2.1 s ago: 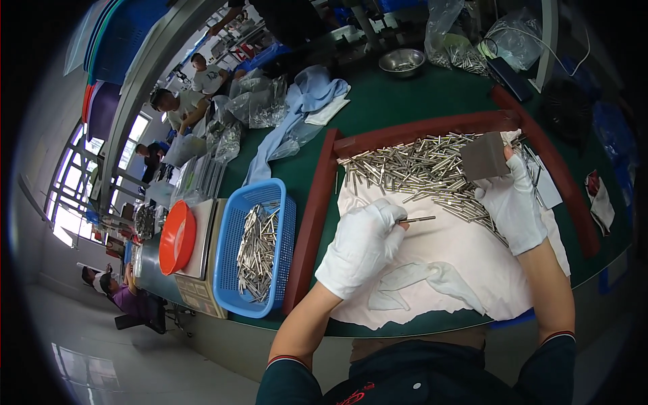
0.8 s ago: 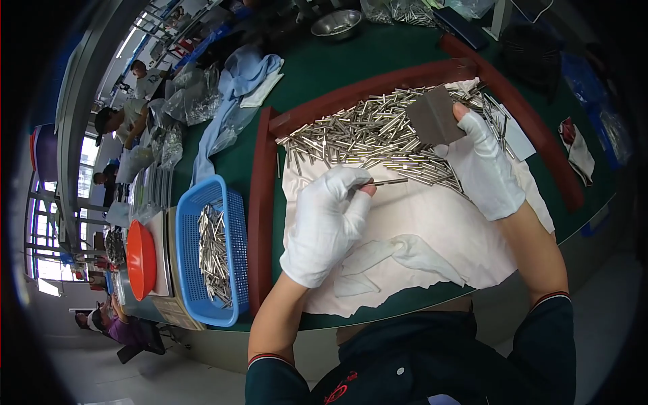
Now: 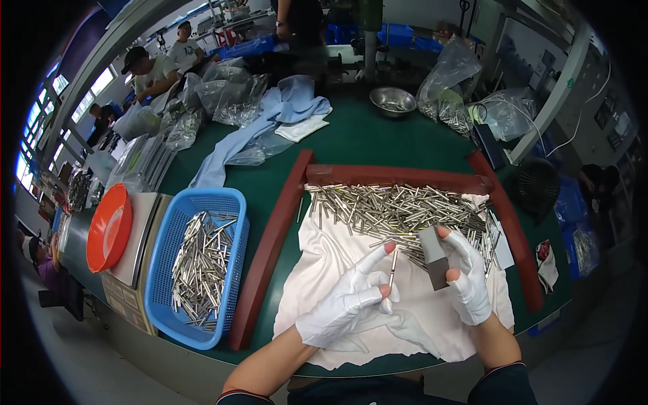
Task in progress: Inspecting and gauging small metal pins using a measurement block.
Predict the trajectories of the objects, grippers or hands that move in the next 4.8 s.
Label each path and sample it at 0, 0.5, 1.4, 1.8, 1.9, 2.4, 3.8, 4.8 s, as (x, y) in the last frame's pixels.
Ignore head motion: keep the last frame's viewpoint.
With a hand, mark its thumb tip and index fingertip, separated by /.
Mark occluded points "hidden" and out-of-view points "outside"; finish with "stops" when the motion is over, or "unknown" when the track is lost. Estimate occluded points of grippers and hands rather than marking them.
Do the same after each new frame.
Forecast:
dark gray block: (434, 258) (432, 255) (417, 259) (417, 260) (416, 261) (415, 263) (415, 266) (420, 263)
small metal pin: (393, 268) (387, 267) (392, 271) (391, 277) (390, 276) (397, 288) (394, 288) (394, 272)
left hand: (389, 289)/(390, 253) (384, 280)/(386, 249) (392, 287)/(387, 252) (392, 293)/(392, 258) (391, 291)/(391, 259) (397, 299)/(401, 267) (396, 300)/(396, 263) (396, 296)/(392, 254)
right hand: (445, 276)/(433, 232) (439, 269)/(434, 230) (413, 286)/(431, 235) (413, 288)/(428, 237) (412, 289)/(427, 238) (408, 293)/(426, 241) (405, 294)/(433, 242) (407, 289)/(437, 249)

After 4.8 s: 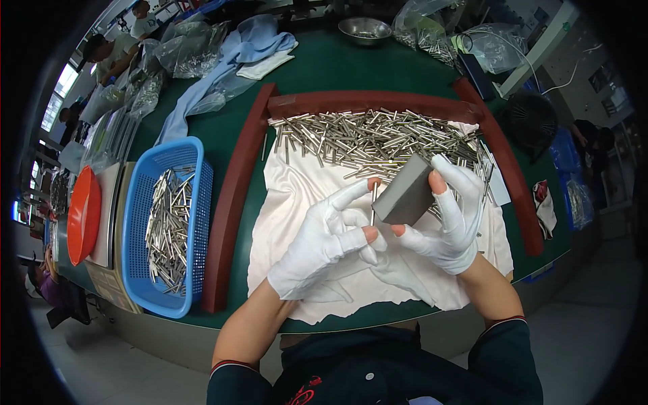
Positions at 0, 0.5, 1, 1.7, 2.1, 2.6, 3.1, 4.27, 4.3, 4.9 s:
dark gray block: (404, 192) (406, 195) (405, 195) (416, 183) (403, 192) (402, 192) (402, 194) (402, 192) (403, 193) (414, 182)
left hand: (378, 234)/(372, 185) (379, 237)/(374, 187) (380, 239)/(375, 187) (369, 226)/(360, 177) (374, 228)/(365, 179) (380, 236)/(376, 188) (378, 238)/(371, 186) (382, 234)/(370, 187) (380, 234)/(369, 187) (372, 228)/(361, 179)
right hand: (391, 225)/(423, 172) (389, 231)/(427, 178) (385, 236)/(429, 178) (399, 216)/(440, 160) (388, 225)/(424, 170) (386, 229)/(424, 171) (383, 233)/(424, 173) (384, 228)/(423, 170) (385, 228)/(423, 170) (397, 216)/(433, 159)

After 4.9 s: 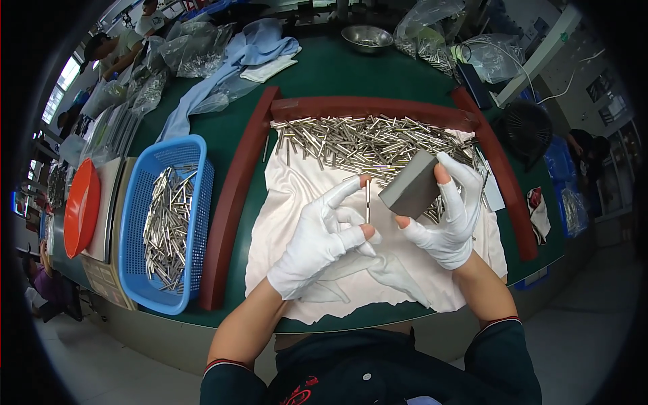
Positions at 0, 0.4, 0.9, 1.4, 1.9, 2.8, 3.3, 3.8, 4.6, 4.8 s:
dark gray block: (411, 185) (401, 193) (395, 197) (400, 196) (407, 191) (399, 192) (400, 195) (400, 198) (391, 204) (397, 202)
small metal pin: (368, 201) (369, 202) (373, 226) (374, 210) (371, 203) (364, 200) (367, 200) (387, 230) (381, 229) (380, 229)
left hand: (370, 229)/(359, 182) (373, 230)/(362, 181) (376, 233)/(368, 191) (376, 238)/(368, 189) (372, 233)/(365, 182) (369, 228)/(359, 182) (368, 230)/(358, 178) (389, 243)/(381, 193) (385, 244)/(378, 195) (382, 244)/(374, 193)
right hand: (394, 218)/(430, 163) (386, 225)/(419, 170) (385, 227)/(419, 175) (390, 226)/(421, 175) (393, 222)/(426, 167) (391, 220)/(417, 166) unknown

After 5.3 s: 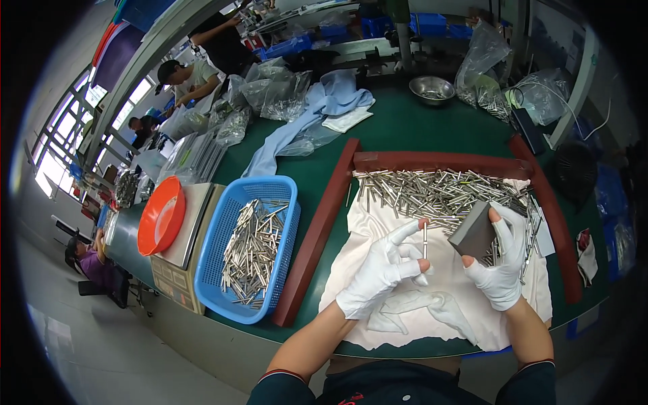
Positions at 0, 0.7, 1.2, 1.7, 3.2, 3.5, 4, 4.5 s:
dark gray block: (473, 231) (473, 235) (470, 237) (473, 227) (455, 244) (458, 244) stops
small metal pin: (425, 241) (431, 252) (435, 256) (430, 248) (436, 270) stops
left hand: (427, 263)/(419, 224) (433, 276)/(427, 236) (434, 278)/(431, 238) (430, 271)/(424, 230) (436, 277)/(436, 244) (436, 277)/(441, 244) (440, 281)/(444, 250) (437, 283)/(441, 247)
right hand: (460, 258)/(489, 208) (460, 262)/(490, 211) (456, 264)/(487, 214) (458, 256)/(487, 204) (444, 275)/(469, 222) (445, 275)/(471, 220) (444, 277)/(473, 225) (442, 280)/(473, 228)

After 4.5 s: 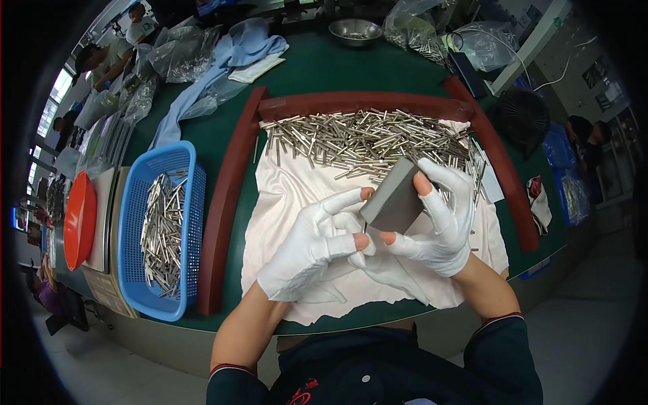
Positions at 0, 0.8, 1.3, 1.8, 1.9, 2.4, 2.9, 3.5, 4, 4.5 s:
dark gray block: (393, 196) (389, 198) (391, 198) (409, 181) (404, 184) (396, 189) (384, 192) (395, 182) (391, 187) (392, 187)
small metal pin: (364, 226) hidden hidden (358, 199) stops
left hand: (370, 242)/(369, 197) (371, 238)/(371, 194) (369, 239)/(374, 199) (361, 227)/(356, 182) (363, 228)/(358, 181) (356, 228)/(359, 182) (369, 235)/(371, 197) (358, 224)/(355, 177) stops
right hand: (375, 237)/(408, 172) (376, 237)/(411, 178) (376, 237)/(413, 179) (389, 217)/(428, 157) (388, 218)/(424, 157) (383, 223)/(414, 165) (373, 229)/(405, 167) (385, 216)/(414, 154) (382, 219)/(406, 157) (382, 220)/(406, 163)

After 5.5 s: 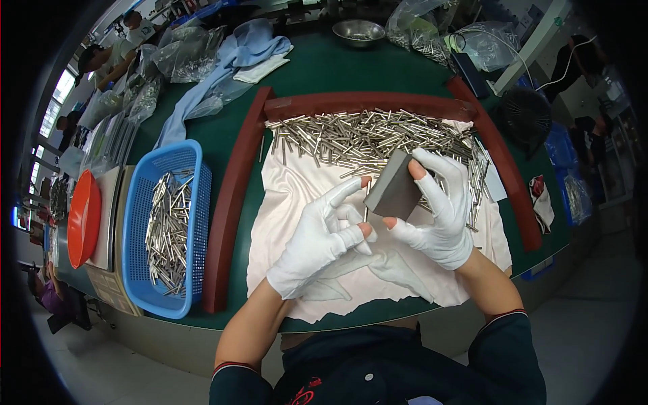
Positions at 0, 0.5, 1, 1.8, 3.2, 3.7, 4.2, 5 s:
dark gray block: (394, 186) (392, 185) (394, 186) (400, 180) (390, 186) (418, 165) (414, 166) (424, 156)
small metal pin: (367, 202) (366, 202) (366, 202) (362, 195) (363, 211) (289, 166) (310, 161) hidden
left hand: (368, 227)/(361, 181) (366, 226)/(362, 184) (365, 226)/(363, 183) (363, 220)/(357, 175) (364, 221)/(365, 184) (283, 186)/(282, 153) (287, 172)/(296, 162) (137, 211)/(131, 203)
right hand: (387, 219)/(406, 161) (389, 220)/(403, 160) (390, 219)/(406, 160) (392, 210)/(421, 152) (385, 217)/(406, 156) (406, 195)/(435, 141) (384, 192)/(429, 138) (412, 178)/(440, 133)

